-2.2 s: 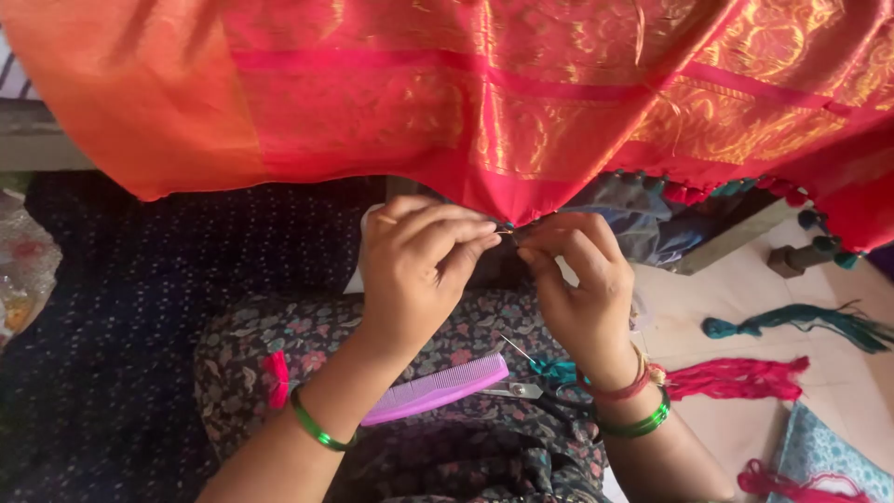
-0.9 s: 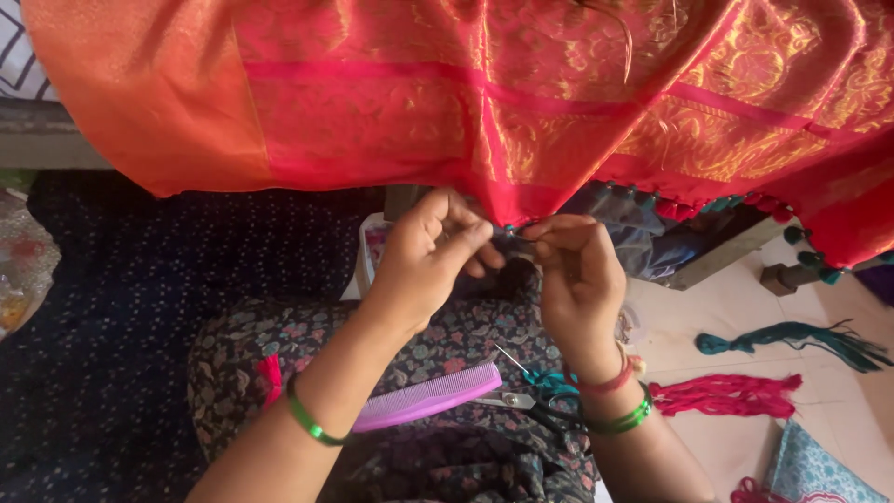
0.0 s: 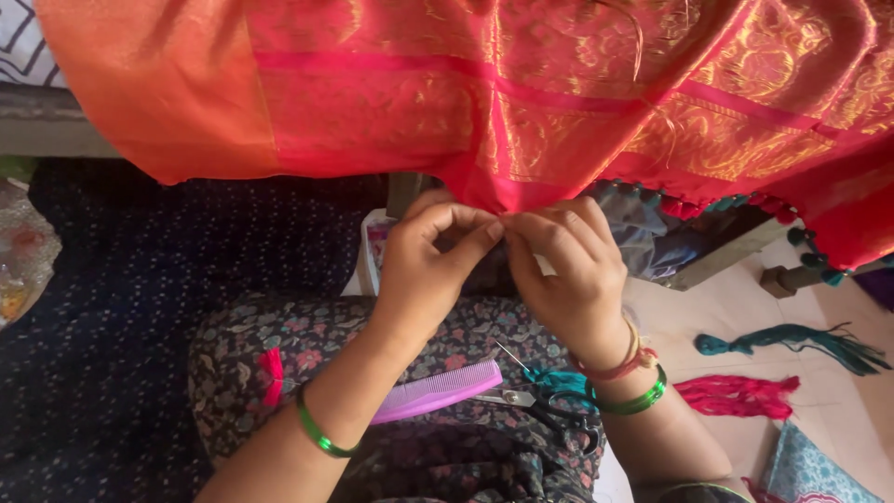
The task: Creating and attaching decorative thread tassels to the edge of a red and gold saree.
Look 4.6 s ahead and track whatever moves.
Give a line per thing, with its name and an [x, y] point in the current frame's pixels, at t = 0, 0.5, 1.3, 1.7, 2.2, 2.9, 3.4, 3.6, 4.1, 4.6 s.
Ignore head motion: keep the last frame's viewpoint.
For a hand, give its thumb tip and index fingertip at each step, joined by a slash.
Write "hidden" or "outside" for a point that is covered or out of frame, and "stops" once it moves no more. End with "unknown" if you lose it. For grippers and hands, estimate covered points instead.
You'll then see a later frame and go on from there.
black-handled scissors: [525, 400] [525, 400] [525, 400] [525, 400] [525, 400] [536, 394] [579, 413] [586, 344] [569, 316] [579, 317]
red and gold saree: [489, 95] [496, 96] [498, 104] [497, 98] [488, 155] [486, 186] [481, 131] [475, 112] [483, 108] [484, 109]
left hand: [496, 227]/[490, 228] [514, 233]/[506, 225] [498, 223]/[510, 217] [492, 238]/[483, 238] [476, 231]/[472, 230] [473, 232]/[465, 235] [479, 215]/[472, 217] [465, 202]/[461, 210] [466, 212]/[462, 222] [468, 215]/[464, 223]
right hand: [515, 227]/[514, 216] [532, 218]/[531, 210] [541, 234]/[555, 237] [525, 250]/[527, 241] [569, 371]/[562, 363] [583, 441]/[576, 412] [614, 469]/[598, 447] [601, 416]/[600, 390] [605, 381]/[606, 373] [594, 387]/[605, 372]

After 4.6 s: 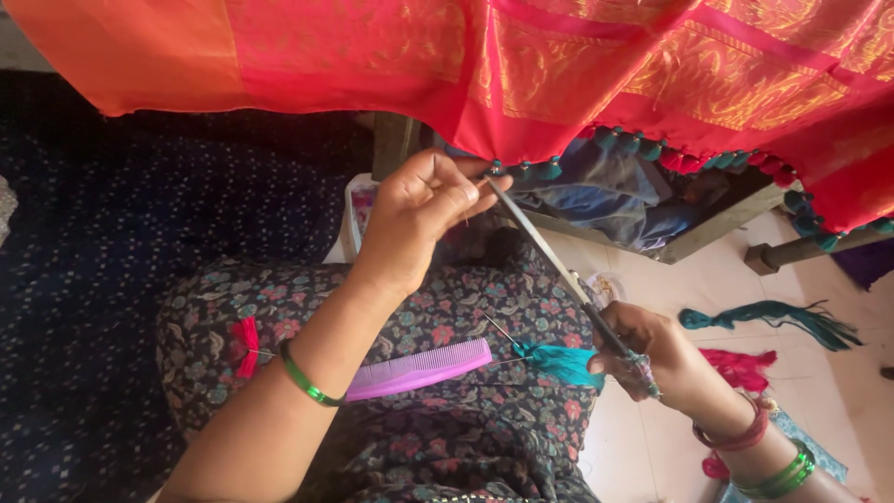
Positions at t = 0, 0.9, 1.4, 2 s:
black-handled scissors: [584, 296] [594, 224] [563, 216] [571, 297]
red and gold saree: [489, 67] [493, 50] [503, 46] [538, 129]
left hand: [468, 184]/[464, 193] [481, 184]/[498, 187] [482, 189]/[496, 188] [437, 201]/[445, 206]
right hand: [591, 368]/[602, 353] [620, 300]/[661, 248] [585, 293]/[634, 239] [598, 350]/[617, 316]

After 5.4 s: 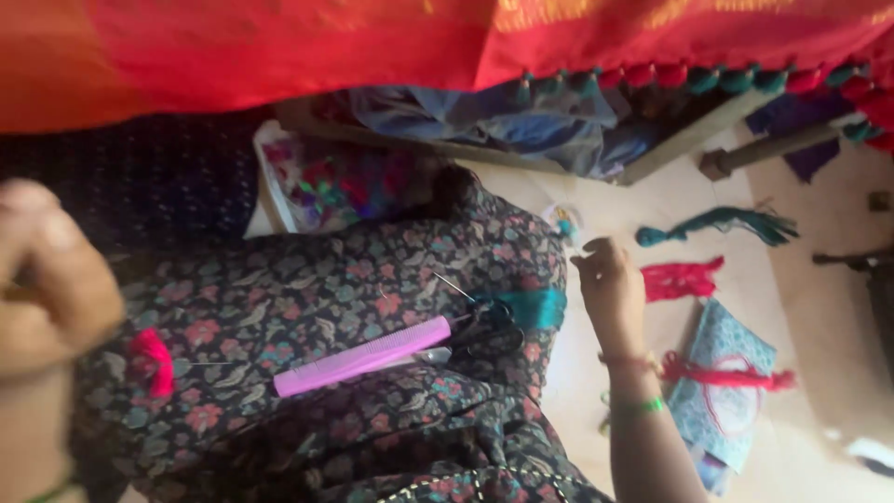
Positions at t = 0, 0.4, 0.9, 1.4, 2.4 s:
small teal thread tuft: [564, 224] [569, 238] [476, 276] [383, 195] hidden
left hand: [14, 332]/outside [406, 327]/[412, 321] [481, 303]/[472, 288] [386, 210]/[374, 211] [455, 303]/[454, 298]
right hand: [576, 258]/[580, 251] [571, 271]/[580, 268] [498, 302]/[498, 292] [600, 235]/[599, 237] [511, 331]/[510, 326]

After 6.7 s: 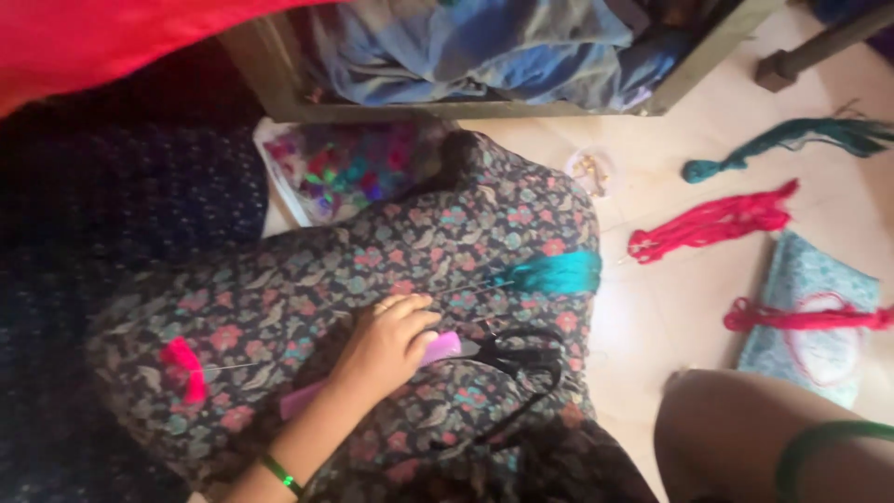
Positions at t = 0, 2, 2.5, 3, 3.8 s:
left hand: [427, 334]/[430, 318] [351, 342]/[357, 328] [258, 328]/[257, 315] [393, 291]/[397, 280] [393, 287]/[396, 279]

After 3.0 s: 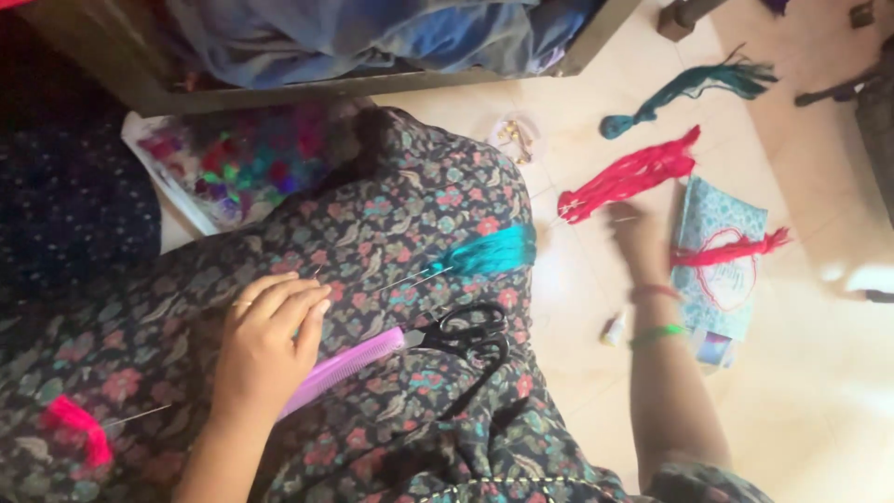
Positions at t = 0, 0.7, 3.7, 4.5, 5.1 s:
pink plastic comb: [339, 367] [339, 367] [339, 367] [339, 367] [296, 374]
long red thread bundle on a needle: [629, 176] [640, 163] [526, 198] [327, 287] [16, 400]
right hand: [615, 210]/[612, 201] [562, 203]/[562, 203] [703, 94]/[676, 104] [303, 337]/[292, 297] [348, 367]/[338, 347]

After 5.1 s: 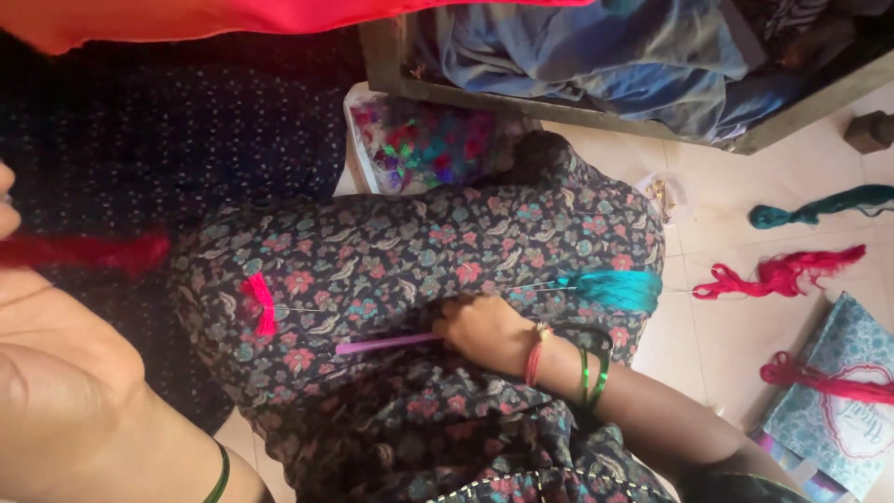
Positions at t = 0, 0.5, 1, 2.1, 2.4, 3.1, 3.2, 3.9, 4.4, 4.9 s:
pink plastic comb: [405, 340] [719, 129] [765, 309] [740, 209] [666, 216] [707, 228] [680, 225] [664, 222] [730, 231] [626, 243]
long red thread bundle on a needle: [310, 256] [114, 256] [435, 215] [565, 246] [568, 257] [551, 254] [546, 259] [546, 262] [544, 258] [541, 255]
right hand: [454, 348]/[451, 328] [744, 199]/[748, 195] [622, 347]/[582, 311] [712, 252]/[720, 251] [677, 253]/[682, 245] [687, 259]/[693, 264] [692, 263]/[696, 270] [668, 262]/[676, 261] [688, 275]/[691, 268] [677, 282]/[680, 286]

